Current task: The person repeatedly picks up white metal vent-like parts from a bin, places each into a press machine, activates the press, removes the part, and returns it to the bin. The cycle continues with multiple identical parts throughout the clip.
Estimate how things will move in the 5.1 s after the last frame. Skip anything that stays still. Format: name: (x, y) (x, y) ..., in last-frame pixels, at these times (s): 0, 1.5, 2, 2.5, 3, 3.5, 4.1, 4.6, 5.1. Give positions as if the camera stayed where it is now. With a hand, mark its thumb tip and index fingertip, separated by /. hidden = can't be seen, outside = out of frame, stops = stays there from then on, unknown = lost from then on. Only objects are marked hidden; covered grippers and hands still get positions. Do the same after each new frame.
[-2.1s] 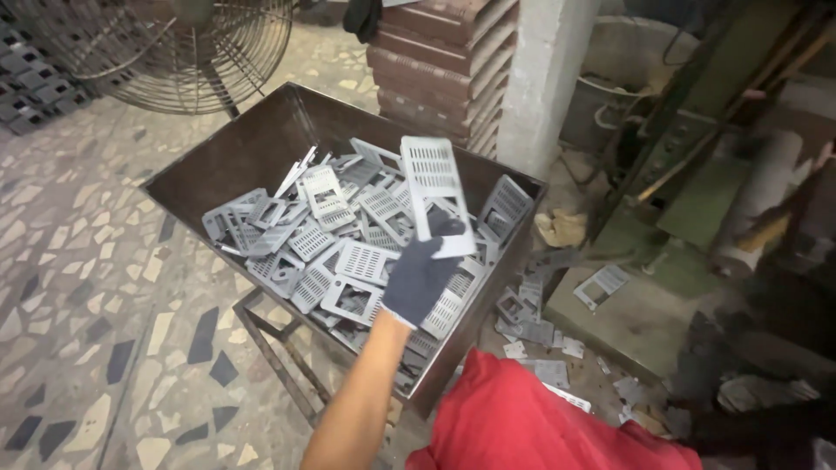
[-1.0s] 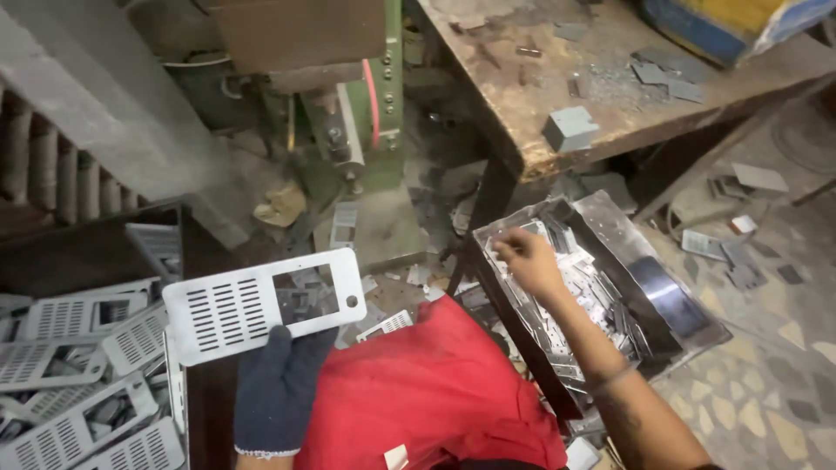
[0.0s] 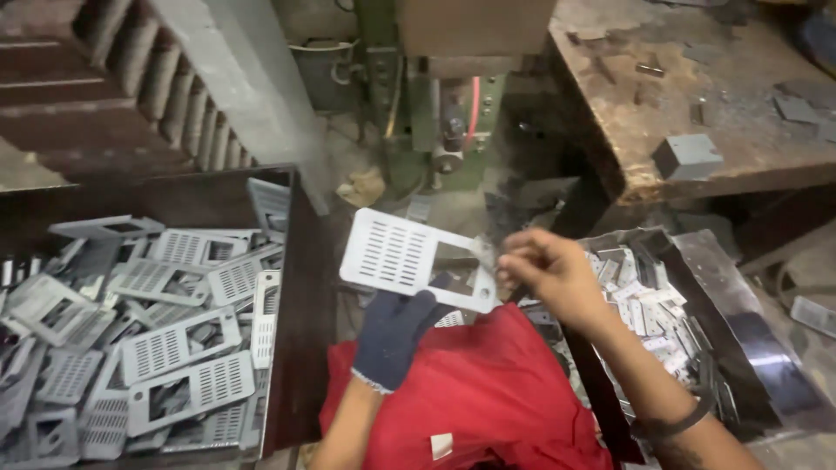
white vented metal panel: (418, 260) (405, 233) (405, 232) (409, 204) (418, 100) (414, 104) (433, 96) (431, 104) (394, 103)
small metal hinge: (486, 255) (439, 247) (439, 245) (444, 216) (449, 110) (447, 117) (464, 109) (465, 116) (424, 117)
left hand: (427, 295)/(430, 269) (394, 267)/(400, 252) (395, 267)/(401, 253) (397, 237)/(401, 221) (405, 118)/(413, 113) (399, 123)/(405, 116) (377, 111)/(389, 119) (375, 115)/(383, 114) (333, 113)/(349, 117)
right hand: (510, 258)/(507, 244) (483, 262)/(476, 251) (485, 260)/(475, 249) (493, 230)/(481, 224) (496, 113)/(497, 113) (491, 113)/(492, 116) (512, 107)/(515, 112) (518, 114)/(520, 117) (476, 114)/(474, 118)

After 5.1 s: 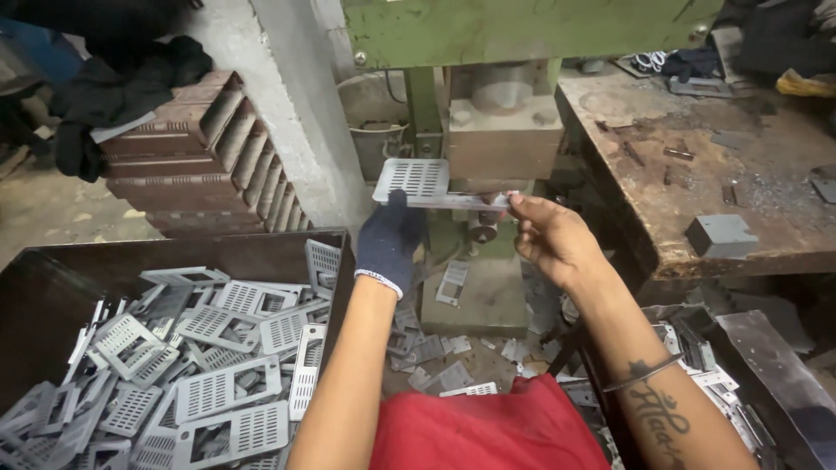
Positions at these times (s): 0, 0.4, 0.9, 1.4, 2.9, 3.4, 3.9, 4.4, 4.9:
white vented metal panel: (447, 187) (444, 192) (448, 398) hidden (519, 306) (524, 311) (516, 313) stops
small metal hinge: (473, 200) (469, 207) hidden hidden (488, 323) (490, 325) (484, 323) stops
small gray square metal plate: hidden hidden (748, 234) (743, 223) (512, 331) (515, 335) (508, 338) stops
left hand: (394, 194)/(407, 197) (400, 199)/(409, 190) (404, 365)/(405, 345) unknown
right hand: (520, 199)/(518, 202) (607, 230)/(606, 230) (729, 251)/(798, 235) (724, 237)/(776, 230) (545, 313)/(545, 305) (543, 316)/(536, 305) (538, 320)/(535, 314) (534, 322)/(530, 311) (529, 324)/(525, 311)

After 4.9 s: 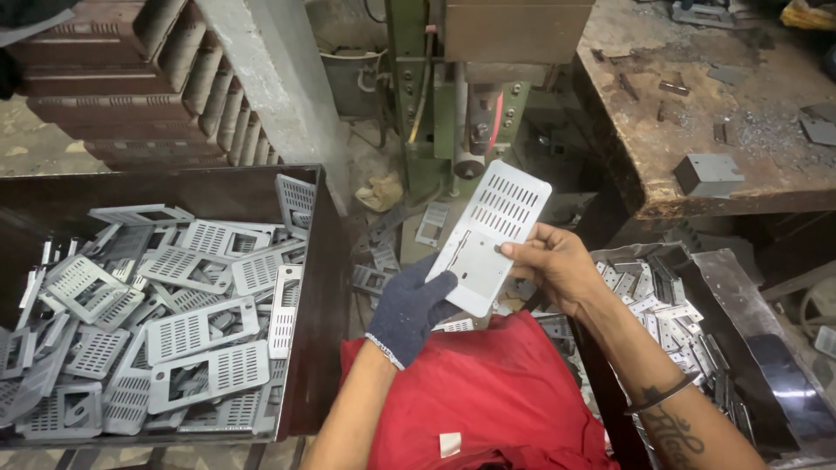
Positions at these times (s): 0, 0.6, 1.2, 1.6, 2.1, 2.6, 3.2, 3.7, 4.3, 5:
white vented metal panel: (490, 238) (493, 233) (521, 217) (523, 215) (507, 137) (492, 128) (494, 127) (490, 128) (493, 133) hidden
small metal hinge: (457, 249) (461, 246) (486, 230) (487, 227) (474, 141) (461, 134) (464, 131) (464, 132) hidden hidden
small gray square metal plate: (481, 262) (485, 259) (510, 245) (513, 241) (501, 152) (491, 140) (497, 135) (498, 134) (500, 129) hidden
left hand: (449, 277)/(456, 253) (453, 273)/(463, 252) (475, 256)/(486, 236) (477, 255)/(488, 233) (465, 170)/(477, 162) (456, 150)/(465, 151) (461, 142)/(471, 143) (456, 156)/(453, 141) (448, 152)/(450, 152) (255, 291)/(236, 287)
right hand: (508, 246)/(504, 235) (512, 242)/(510, 231) (541, 227)/(536, 209) (543, 223)/(537, 203) (534, 132)/(529, 120) (520, 116)/(514, 114) (526, 109)/(522, 107) (527, 109)/(526, 106) (536, 103)/(536, 103) unknown

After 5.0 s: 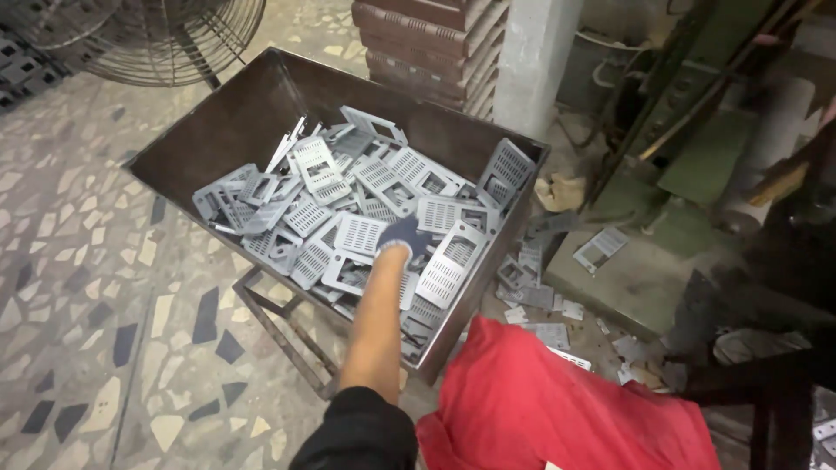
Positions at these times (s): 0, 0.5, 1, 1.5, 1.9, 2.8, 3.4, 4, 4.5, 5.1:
white vented metal panel: (379, 240) (397, 258) (531, 218) (719, 440) (695, 351) (676, 363) (686, 366) (690, 346) (706, 338) (757, 306)
small metal hinge: hidden hidden hidden hidden hidden (733, 406) (691, 416) (680, 376) (698, 367) (736, 339)
left hand: (431, 236)/(417, 224) (445, 258)/(433, 248) (476, 225)/(484, 210) (604, 392)/(632, 365) (645, 375)/(663, 365) (637, 395)/(648, 382) (635, 396)/(645, 393) (641, 366)/(650, 350) (637, 345)/(646, 334) (668, 313)/(681, 305)

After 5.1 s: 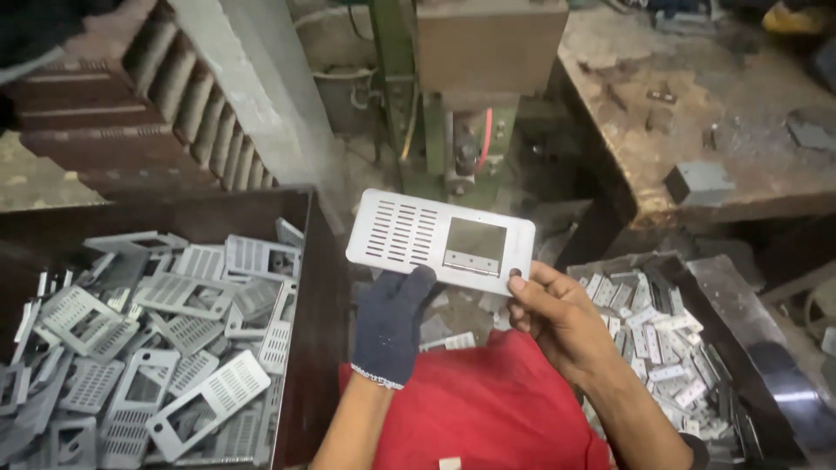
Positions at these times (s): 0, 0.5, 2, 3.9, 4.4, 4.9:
white vented metal panel: (440, 242) (449, 117) (460, 122) (402, 198) (416, 214) (435, 234)
small metal hinge: (470, 262) (474, 135) (486, 137) hidden hidden hidden
small gray square metal plate: hidden hidden hidden (714, 175) (724, 171) (530, 236)
left hand: (422, 272)/(430, 258) (430, 134)/(437, 133) (413, 128)/(427, 132) (405, 196)/(410, 187) unknown
right hand: (516, 281)/(499, 272) (520, 142)/(521, 149) (537, 141)/(533, 146) (703, 194)/(759, 189) (706, 187)/(767, 174) (545, 261)/(575, 221)

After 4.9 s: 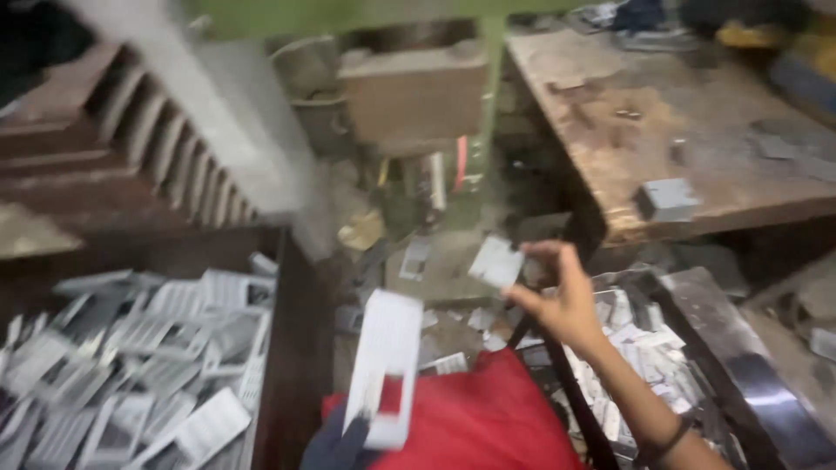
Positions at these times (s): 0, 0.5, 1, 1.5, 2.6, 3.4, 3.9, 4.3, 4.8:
white vented metal panel: (404, 264) (425, 292) (425, 294) (434, 294) (435, 296) (434, 296) (446, 295) (459, 236) (429, 185)
small metal hinge: hidden (405, 313) (404, 314) (412, 314) (412, 316) (412, 315) (421, 312) (427, 256) (404, 190)
small gray square metal plate: (496, 262) (429, 319) (429, 318) (437, 321) (438, 322) (437, 321) (448, 321) (457, 265) (436, 191)
right hand: (511, 287)/(539, 246) (442, 353)/(447, 292) (450, 327)/(465, 272) (466, 300)/(459, 289) (467, 298)/(461, 291) (465, 300)/(462, 294) (478, 303)/(473, 296) (499, 239)/(495, 231) (465, 166)/(463, 165)

